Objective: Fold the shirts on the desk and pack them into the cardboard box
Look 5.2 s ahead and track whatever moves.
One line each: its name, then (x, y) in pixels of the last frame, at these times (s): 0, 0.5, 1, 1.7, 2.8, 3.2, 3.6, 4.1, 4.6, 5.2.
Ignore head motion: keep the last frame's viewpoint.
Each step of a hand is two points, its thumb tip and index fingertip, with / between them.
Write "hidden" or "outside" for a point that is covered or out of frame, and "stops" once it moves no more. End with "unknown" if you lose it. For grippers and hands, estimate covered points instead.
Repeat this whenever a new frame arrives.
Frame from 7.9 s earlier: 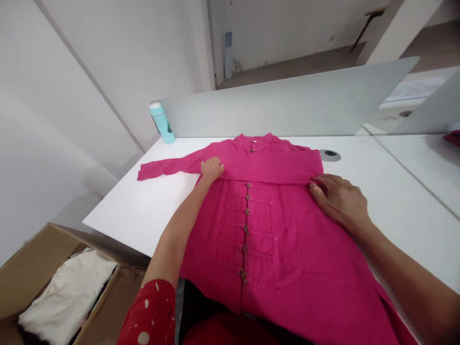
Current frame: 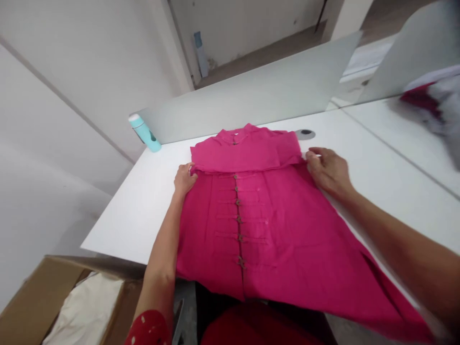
left hand: (192, 175)/(194, 165) (189, 171)/(191, 169) (189, 171)/(190, 169) (190, 173)/(192, 170) (194, 173)/(195, 173) (193, 172)/(194, 173) (188, 172)/(191, 172) (167, 246)/(170, 225) (170, 284)/(169, 268) (179, 282)/(178, 269)
right hand: (306, 154)/(305, 152) (306, 150)/(304, 150) (290, 162)/(287, 162) (270, 145)/(273, 141) (261, 153)/(258, 149) (288, 160)/(286, 153) (383, 233)/(376, 219) (434, 311)/(412, 290) outside/(408, 329) (361, 338)/(375, 338)

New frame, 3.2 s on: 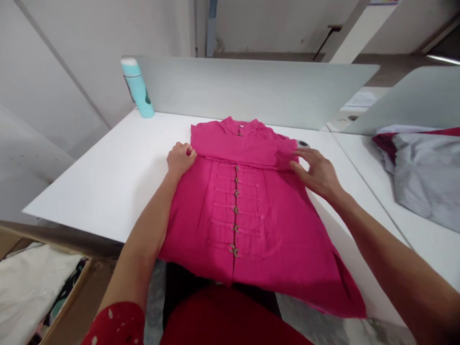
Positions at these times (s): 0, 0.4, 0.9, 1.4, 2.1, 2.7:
magenta button-up shirt: (239, 196) (239, 195) (239, 195) (239, 195) (241, 200) (245, 210)
left hand: (191, 152)/(191, 154) (187, 151)/(189, 151) (155, 225)/(160, 203) (147, 264)/(145, 248) (160, 264)/(158, 250) (160, 288)/(156, 285)
right hand: (291, 164)/(287, 157) (348, 238)/(344, 227) (375, 298)/(360, 282) (350, 324)/(340, 307) (312, 315)/(317, 313) outside

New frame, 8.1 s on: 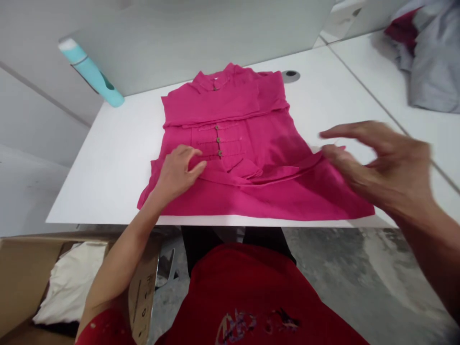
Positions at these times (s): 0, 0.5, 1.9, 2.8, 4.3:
left hand: (204, 162)/(203, 156) (213, 191)/(220, 192) (212, 162)/(217, 162) (210, 159)/(211, 163) (191, 161)/(195, 162)
right hand: (323, 149)/(314, 140) (249, 172)/(255, 169) (229, 158)/(230, 165) (230, 165)/(231, 166) (224, 161)/(226, 162)

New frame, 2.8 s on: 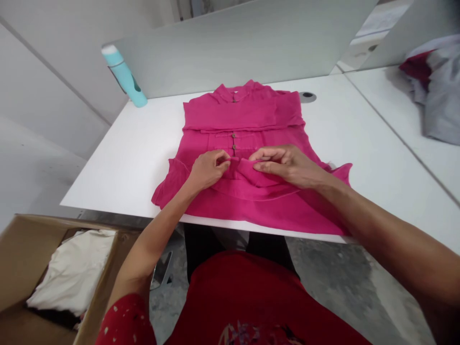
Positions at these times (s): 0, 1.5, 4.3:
left hand: (227, 162)/(227, 166) (209, 162)/(212, 163) (174, 170)/(176, 166)
right hand: (250, 168)/(249, 170) (239, 166)/(240, 167) unknown

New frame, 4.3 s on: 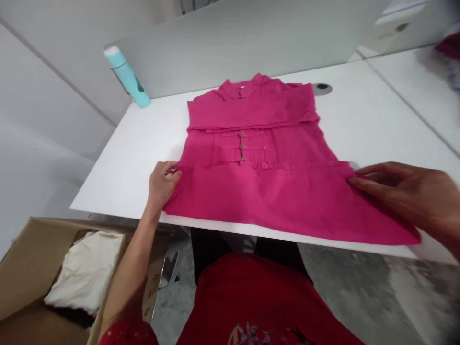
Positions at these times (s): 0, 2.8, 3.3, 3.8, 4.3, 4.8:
left hand: (177, 173)/(179, 168) (168, 191)/(171, 185) (161, 208)/(162, 214) (179, 181)/(184, 179) (227, 180)/(220, 177) (226, 179)/(220, 177)

